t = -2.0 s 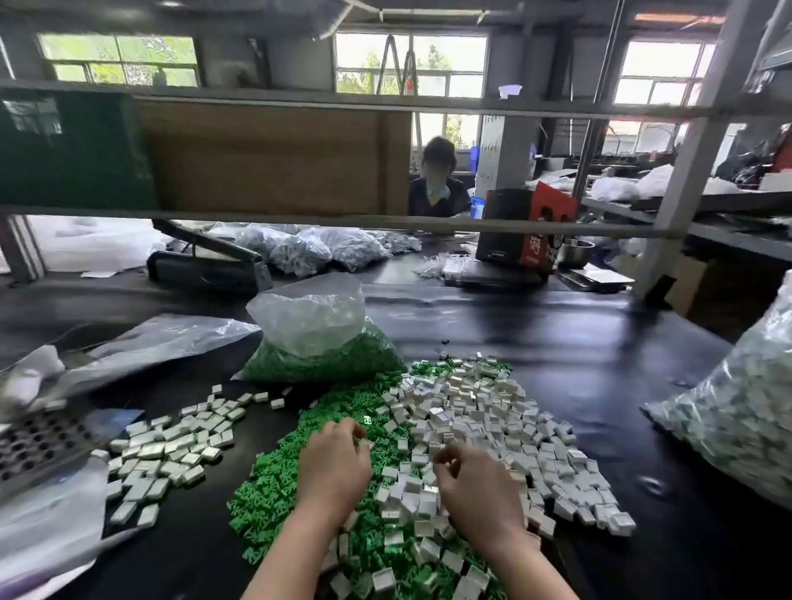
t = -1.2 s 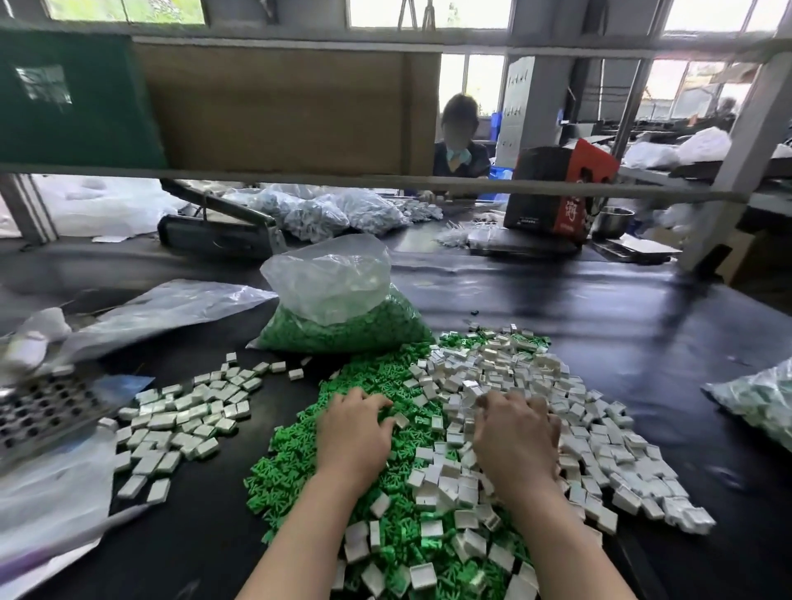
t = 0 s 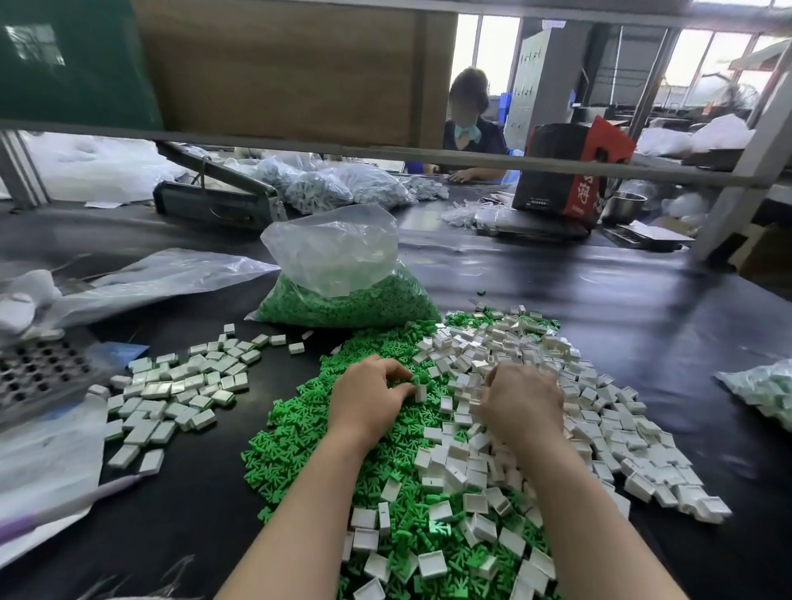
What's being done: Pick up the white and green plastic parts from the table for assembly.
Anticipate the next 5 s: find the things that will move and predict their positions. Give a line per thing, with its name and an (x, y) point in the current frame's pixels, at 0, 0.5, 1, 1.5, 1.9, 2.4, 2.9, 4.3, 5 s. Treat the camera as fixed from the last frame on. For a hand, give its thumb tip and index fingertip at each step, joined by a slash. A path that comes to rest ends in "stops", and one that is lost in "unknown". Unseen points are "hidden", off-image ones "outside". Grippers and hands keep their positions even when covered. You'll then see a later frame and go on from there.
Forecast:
white plastic housing: hidden (395, 373) (424, 350) (427, 344) (427, 343) (420, 342) (427, 343) (428, 341) (424, 350)
green plastic clip: hidden (461, 350) (434, 348) (436, 347) (438, 347) (440, 347) (438, 342) (432, 348) (428, 356)
left hand: (416, 379)/(414, 375) (414, 368)/(416, 361) (435, 357)/(434, 351) (428, 342)/(425, 342) (430, 344)/(427, 343) (420, 340)/(417, 339) (437, 350)/(422, 349) (428, 348)/(430, 338) (426, 358)/(428, 349)
right hand: (497, 383)/(496, 387) (458, 356)/(454, 350) (427, 354)/(431, 345) (421, 356)/(424, 352) (426, 356)/(425, 360) (443, 355)/(452, 352) (443, 345)/(440, 338) (433, 349)/(435, 342) (429, 357)/(430, 368)

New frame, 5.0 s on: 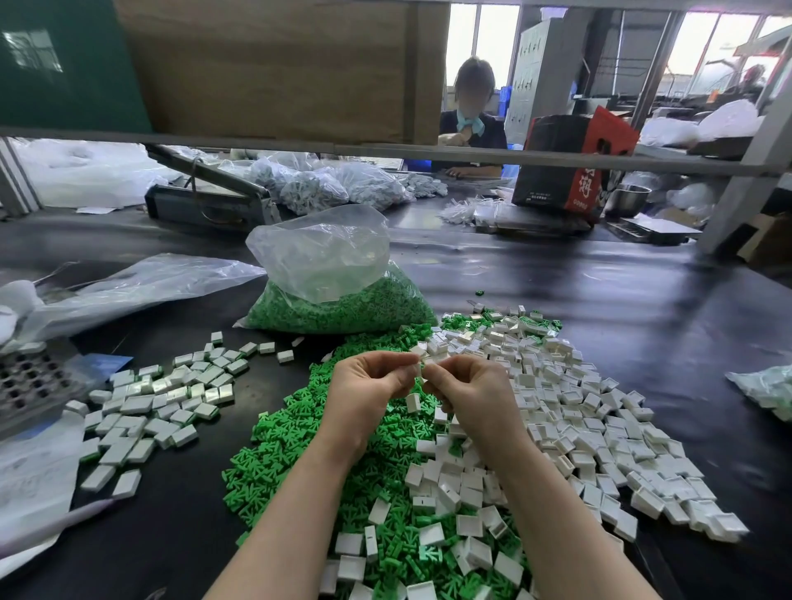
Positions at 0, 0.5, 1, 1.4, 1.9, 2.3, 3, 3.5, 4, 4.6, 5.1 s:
left hand: (419, 369)/(421, 359) (417, 375)/(421, 368) (416, 383)/(422, 375) (416, 369)/(416, 359) (417, 367)/(417, 357) (425, 366)/(428, 359) (429, 366)/(433, 364) (430, 366)/(433, 369) stops
right hand: (423, 367)/(423, 379) (422, 374)/(423, 386) (420, 380)/(424, 390) (421, 373)/(423, 379) (428, 367)/(422, 377) (438, 354)/(423, 373) (438, 347)/(411, 384) (436, 349)/(407, 378) (421, 361)/(397, 380) (420, 362)/(401, 380) (423, 364)/(400, 371)

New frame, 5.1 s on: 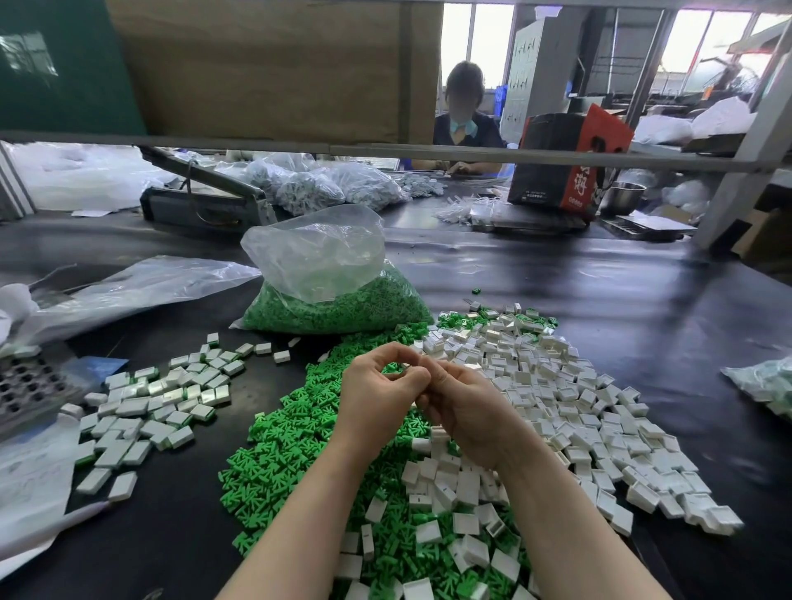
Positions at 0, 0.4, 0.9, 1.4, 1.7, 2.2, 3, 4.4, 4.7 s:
white plastic housing: hidden hidden (418, 363) hidden hidden hidden (426, 357) (422, 365) (382, 359)
left hand: (420, 375)/(426, 372) (422, 373)/(427, 370) (414, 361)/(421, 363) (411, 369)/(418, 371) (413, 370)/(418, 374) (415, 375)/(421, 376) (423, 361)/(426, 362) (421, 367)/(428, 364) (388, 355)/(391, 355)
right hand: (418, 362)/(395, 369) (417, 363)/(393, 369) (427, 351)/(398, 386) (413, 364)/(395, 384) (411, 361)/(398, 386) (412, 364)/(393, 384) (431, 345)/(398, 383) (424, 366)/(427, 373) (421, 362)/(426, 371)

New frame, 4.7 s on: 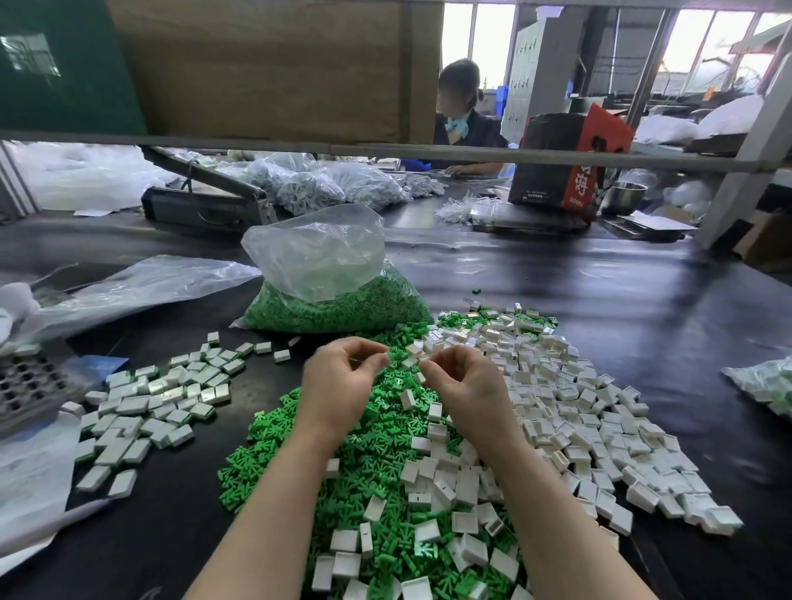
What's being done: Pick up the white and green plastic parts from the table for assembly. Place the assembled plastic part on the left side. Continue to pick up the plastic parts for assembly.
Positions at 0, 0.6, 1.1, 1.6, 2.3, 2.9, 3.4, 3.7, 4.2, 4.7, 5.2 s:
white plastic housing: (407, 398) (407, 398) (407, 398) (407, 403) (397, 353) (387, 354) (398, 353) (405, 353) (412, 355) (416, 358) (419, 357)
left hand: (387, 354)/(391, 354) (196, 391)/(198, 386) (389, 382)/(390, 372) (415, 397)/(415, 387) (402, 352)/(396, 349) (389, 352)/(389, 346) (400, 351)/(397, 341) (411, 357)/(410, 345) (417, 357)/(414, 357) (426, 360)/(421, 360) (424, 362)/(421, 359)
right hand: (420, 361)/(425, 369) (461, 369)/(466, 365) (481, 389)/(478, 368) (474, 378)/(477, 367) (409, 387)/(408, 383) (425, 358)/(424, 349) (429, 355)/(423, 337) (434, 352)/(434, 344) (439, 345)/(440, 340) (430, 349)/(430, 346) (427, 351)/(428, 350)

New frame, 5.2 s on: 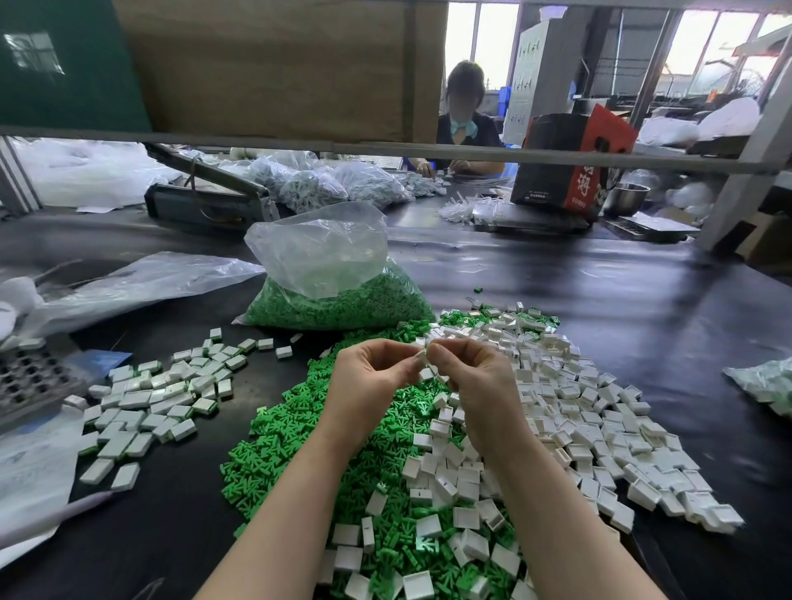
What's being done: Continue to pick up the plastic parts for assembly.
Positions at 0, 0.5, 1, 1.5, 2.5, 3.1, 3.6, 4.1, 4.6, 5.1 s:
white plastic housing: (422, 354) (421, 356) (422, 354) (420, 352) (419, 364) (419, 366) (421, 374) (421, 374) (412, 364) (412, 365)
green plastic clip: (427, 355) (426, 360) (426, 357) (424, 355) (424, 371) (423, 367) (423, 377) (423, 376) (417, 367) (419, 366)
left hand: (426, 359)/(424, 356) (423, 361)/(421, 359) (422, 360)/(419, 354) (419, 358)/(416, 354) (417, 363)/(419, 360) (416, 370)/(422, 366) (416, 382)/(420, 378) (418, 381)/(424, 377) (412, 368)/(410, 393) (419, 375)/(422, 394)
right hand: (430, 348)/(431, 347) (431, 352)/(427, 352) (430, 351)/(427, 358) (428, 351)/(425, 359) (429, 356)/(430, 378) (423, 369)/(427, 388) (420, 383)/(428, 400) (421, 383)/(426, 401) (418, 373)/(425, 395) (419, 382)/(427, 403)

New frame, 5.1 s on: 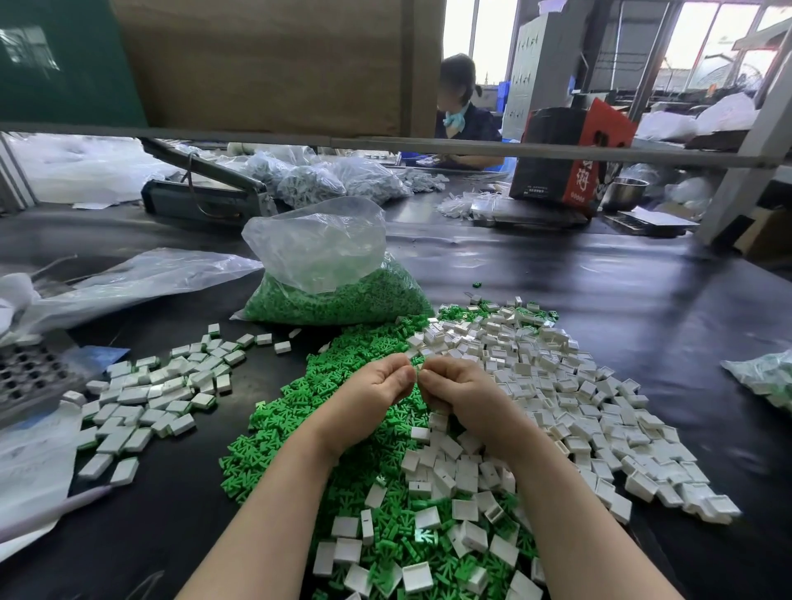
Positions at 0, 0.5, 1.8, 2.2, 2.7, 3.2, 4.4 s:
white plastic housing: (411, 359) (414, 367) (411, 354) (411, 357) (410, 358) (411, 365) (411, 381)
green plastic clip: (417, 360) (417, 369) (419, 358) (417, 360) (416, 360) (416, 362) (414, 379)
left hand: (418, 369)/(420, 388) (419, 375)/(424, 391) (412, 354)/(408, 382) (413, 360)/(411, 385) (413, 365)/(406, 387) (416, 371)/(416, 390) (419, 387)/(430, 388)
right hand: (418, 376)/(426, 396) (417, 382)/(427, 401) (421, 356)/(421, 374) (422, 364)/(424, 380) (415, 372)/(423, 388) (411, 375)/(419, 399) (408, 396)/(416, 413)

